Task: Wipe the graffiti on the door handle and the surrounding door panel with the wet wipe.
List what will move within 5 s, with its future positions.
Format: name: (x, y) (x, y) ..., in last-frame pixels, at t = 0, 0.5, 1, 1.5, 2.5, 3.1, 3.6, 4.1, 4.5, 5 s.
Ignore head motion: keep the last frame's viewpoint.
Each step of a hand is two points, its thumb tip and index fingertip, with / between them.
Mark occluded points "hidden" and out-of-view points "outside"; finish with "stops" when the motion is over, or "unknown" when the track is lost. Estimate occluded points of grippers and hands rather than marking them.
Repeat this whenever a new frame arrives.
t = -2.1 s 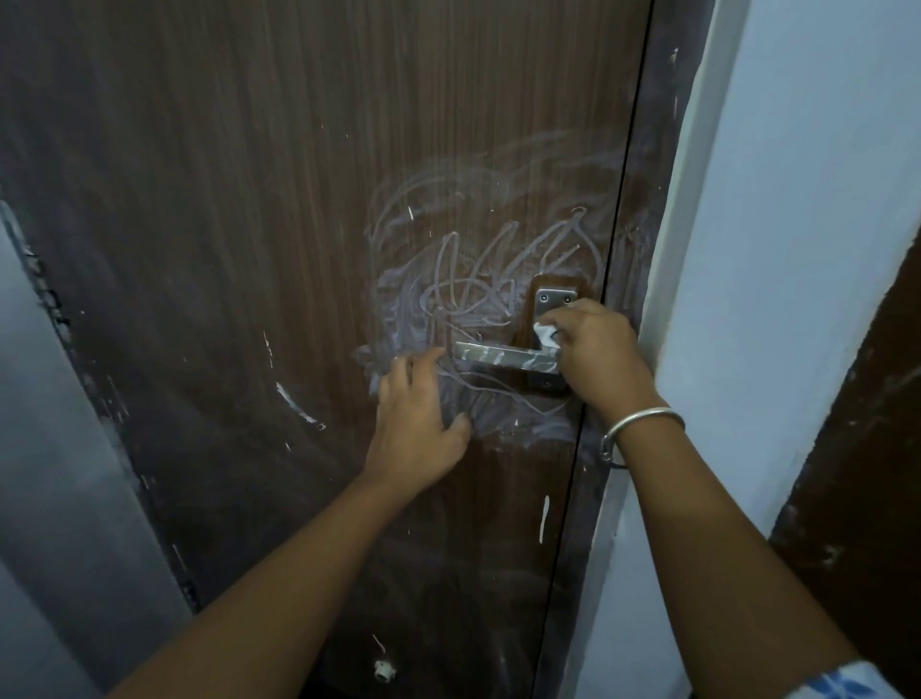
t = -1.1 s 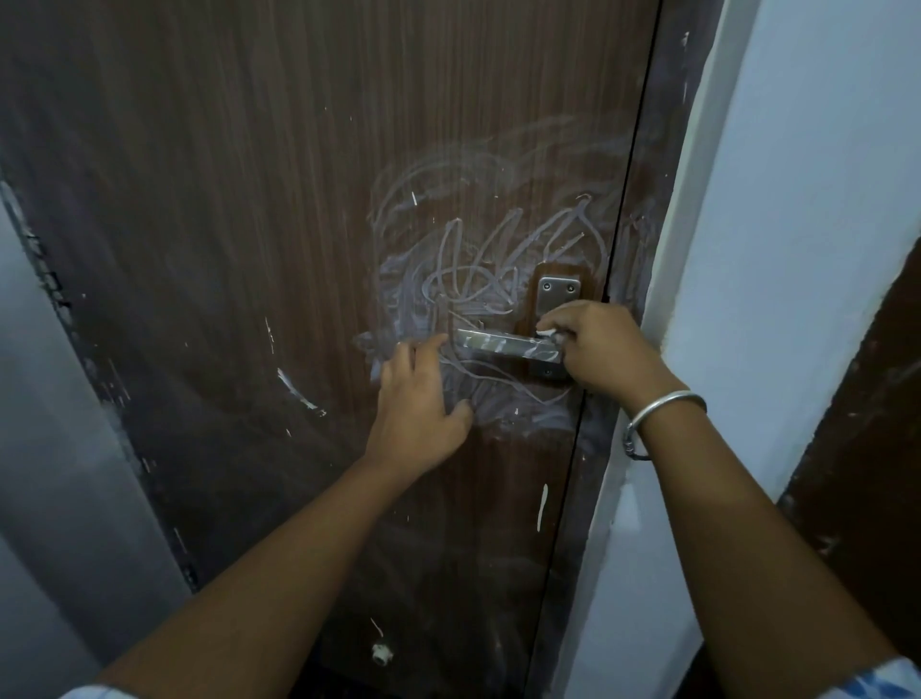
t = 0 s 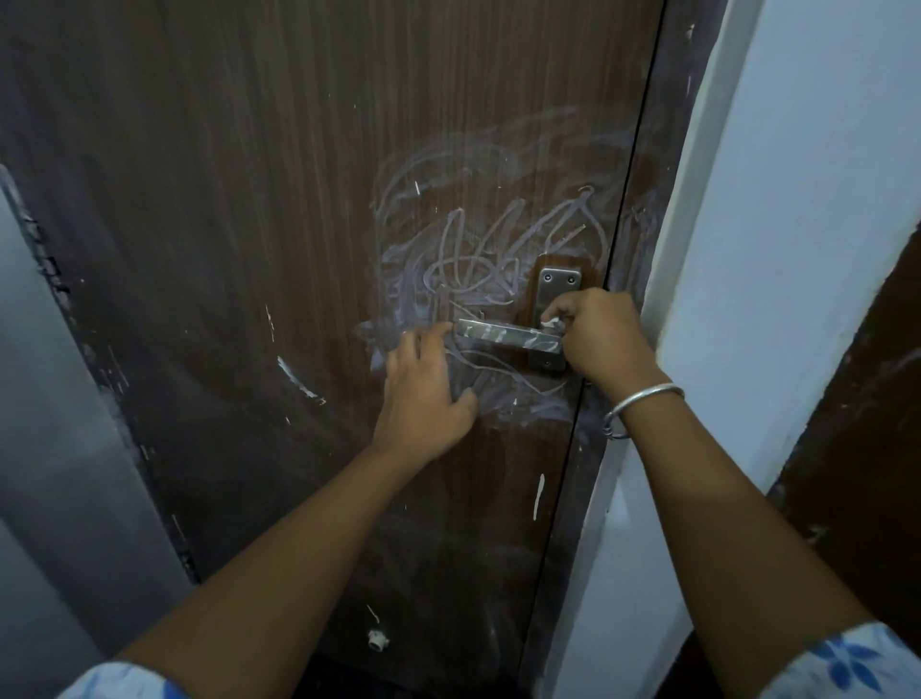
small white wet wipe: (553, 324) (561, 332) (531, 325) (503, 320) (461, 320) (454, 332) (436, 378) (463, 344) stops
left hand: (470, 389)/(447, 321) (463, 388)/(440, 319) (457, 393)/(435, 326) (438, 394)/(415, 326) (404, 398)/(391, 340) (380, 393)/(373, 328) (404, 380)/(419, 317) (446, 355)/(457, 308) (453, 353)/(468, 310) (459, 355)/(470, 312)
right hand: (578, 327)/(542, 318) (573, 335)/(549, 334) (543, 321)/(522, 323) (517, 315)/(503, 316) (455, 352)/(446, 355) (476, 355)/(466, 348) (433, 376)/(428, 369) (459, 343)/(449, 333) (455, 344)/(449, 336) (464, 347)/(460, 336)

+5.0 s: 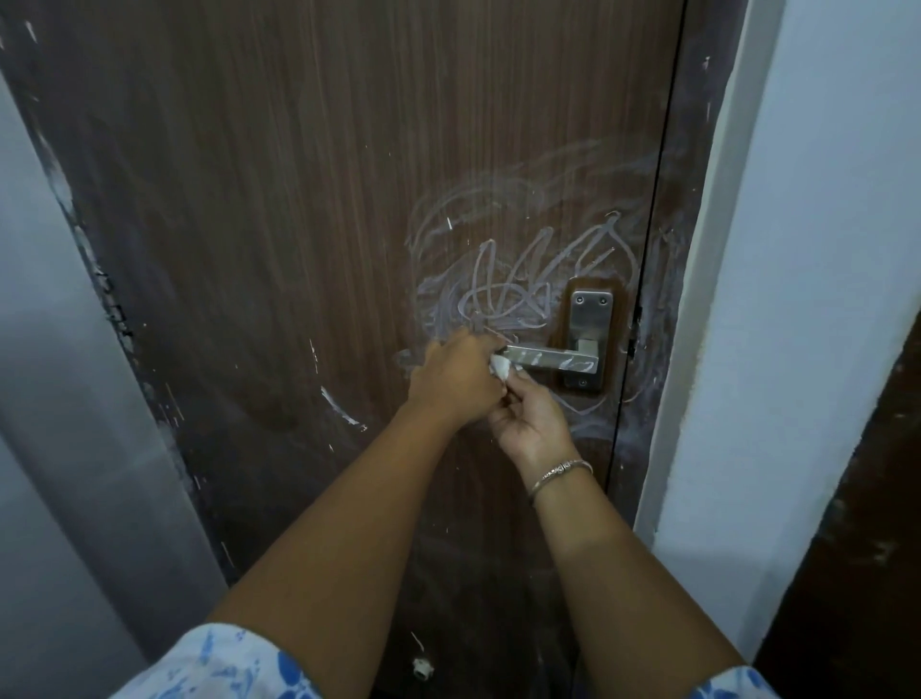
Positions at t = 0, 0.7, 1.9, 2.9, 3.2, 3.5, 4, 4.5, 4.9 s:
small white wet wipe: (501, 366) (530, 374) (587, 382) (589, 384) (613, 323) (560, 342) stops
left hand: (498, 379)/(505, 336) (488, 388)/(502, 334) (488, 390)/(505, 336) (484, 396)/(504, 333) (487, 396)/(505, 333) (490, 395)/(502, 332) (483, 395)/(501, 331) (478, 396)/(501, 331) (479, 387)/(503, 335)
right hand: (501, 371)/(497, 360) (528, 377)/(529, 368) (580, 387)/(584, 369) (591, 389)/(591, 368) (619, 340)/(597, 313) (588, 334)/(551, 331) (570, 330)/(532, 340) (568, 334)/(534, 346) (587, 345)/(570, 317)

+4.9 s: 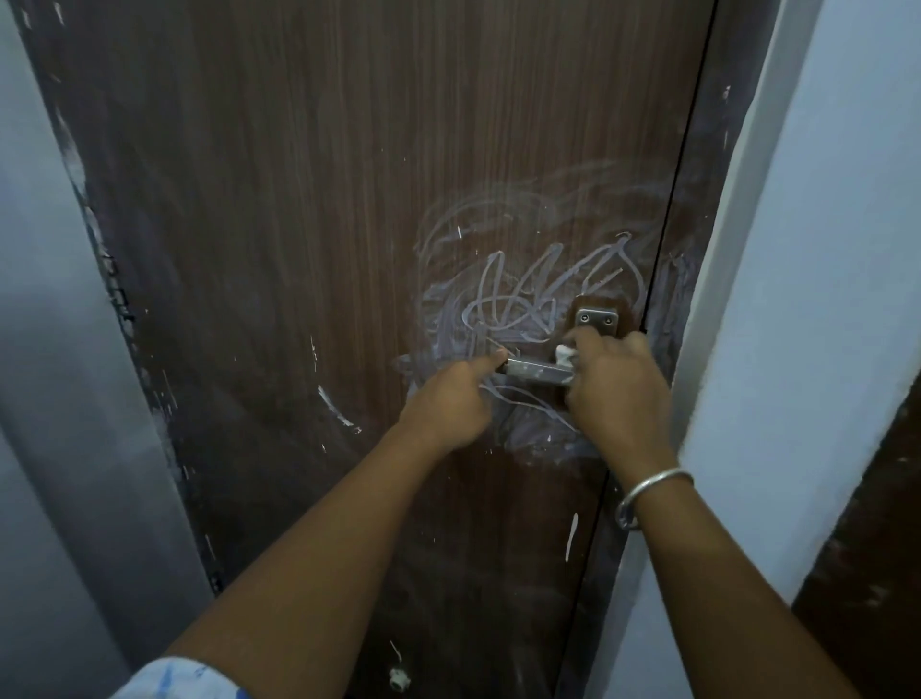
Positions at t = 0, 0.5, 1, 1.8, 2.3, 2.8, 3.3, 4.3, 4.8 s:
small white wet wipe: (566, 356) (505, 374) (504, 369) (505, 375) (506, 370) (510, 369) (512, 371) (516, 372) (518, 381)
left hand: (477, 399)/(506, 347) (480, 391)/(516, 368) (481, 380)/(504, 361) (481, 371)/(506, 361) (486, 369)/(503, 366) (482, 376)/(500, 382) (485, 379)/(497, 389) (491, 381)/(507, 375) (494, 382)/(509, 379)
right hand: (589, 364)/(575, 335) (497, 395)/(501, 366) (492, 383)/(500, 383) (487, 393)/(493, 393) (494, 378)/(505, 377) (507, 376)/(519, 371) (507, 384)/(511, 379) (508, 387)/(514, 370) (506, 396)/(516, 378)

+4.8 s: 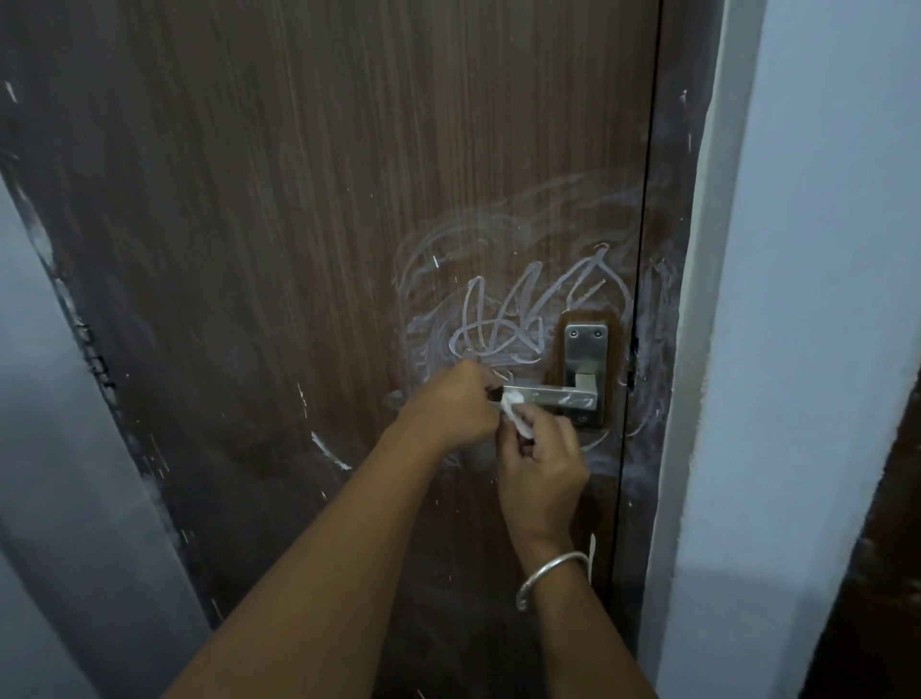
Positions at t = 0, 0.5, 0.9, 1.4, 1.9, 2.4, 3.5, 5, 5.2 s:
small white wet wipe: (514, 408) (521, 397) (529, 403) (535, 389) (543, 383) (542, 391) (561, 395) (605, 411) (608, 410)
right hand: (504, 425)/(511, 405) (513, 414)/(521, 394) (523, 418)/(529, 401) (532, 404)/(540, 383) (542, 393)/(546, 385) (539, 401)/(545, 384) (562, 404)/(568, 387) (590, 417)/(601, 392) (600, 415)/(600, 388)

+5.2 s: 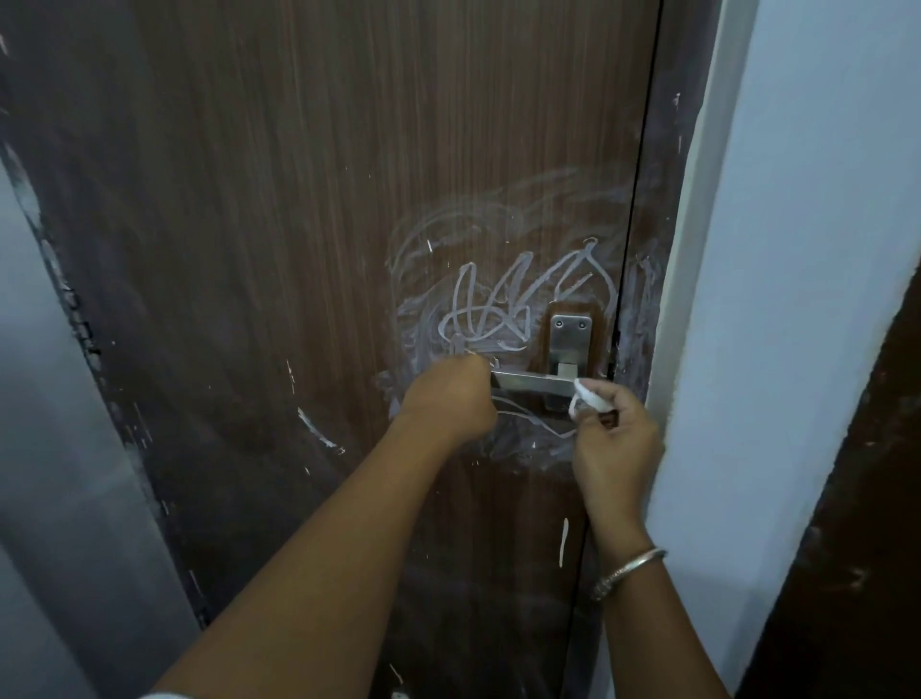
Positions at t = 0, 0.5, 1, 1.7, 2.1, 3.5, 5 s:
small white wet wipe: (587, 398) (531, 378) (540, 374) hidden hidden (494, 356) (503, 364)
left hand: (477, 394)/(484, 379) (484, 396)/(486, 379) (484, 397)/(487, 378) (475, 403)/(489, 381) (475, 406)/(491, 377) (473, 424)/(470, 355) (488, 401)/(486, 337)
right hand: (579, 403)/(581, 377) (543, 385)/(529, 361) (552, 382)/(534, 359) (539, 365)/(543, 360) (521, 362)/(530, 357) (486, 366)/(489, 383) (490, 376)/(488, 354)

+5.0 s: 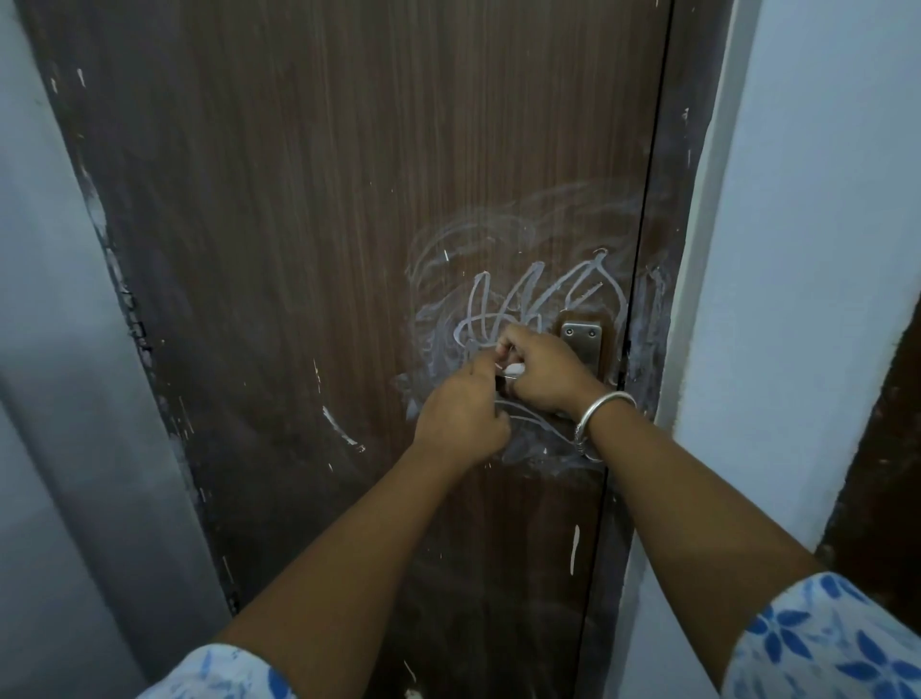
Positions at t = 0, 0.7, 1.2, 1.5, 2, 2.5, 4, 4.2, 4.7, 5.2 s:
small white wet wipe: (514, 370) (545, 372) (469, 271) (413, 244) (438, 224) (495, 203) (663, 230) (605, 226) (527, 242) (515, 233)
left hand: (496, 406)/(497, 343) (507, 447)/(507, 368) (445, 345)/(445, 279) (411, 311)/(412, 235) (418, 288)/(410, 208) (451, 287)/(466, 201) (496, 282)/(500, 197) (495, 284)/(501, 201) (479, 282)/(500, 203) (426, 286)/(466, 217)
right hand: (501, 381)/(499, 360) (553, 373)/(542, 364) (479, 333)/(470, 287) (417, 323)/(397, 265) (419, 313)/(417, 235) (478, 302)/(483, 212) (549, 292)/(648, 236) (510, 311)/(582, 231) (472, 333)/(513, 245) (455, 315)/(505, 237)

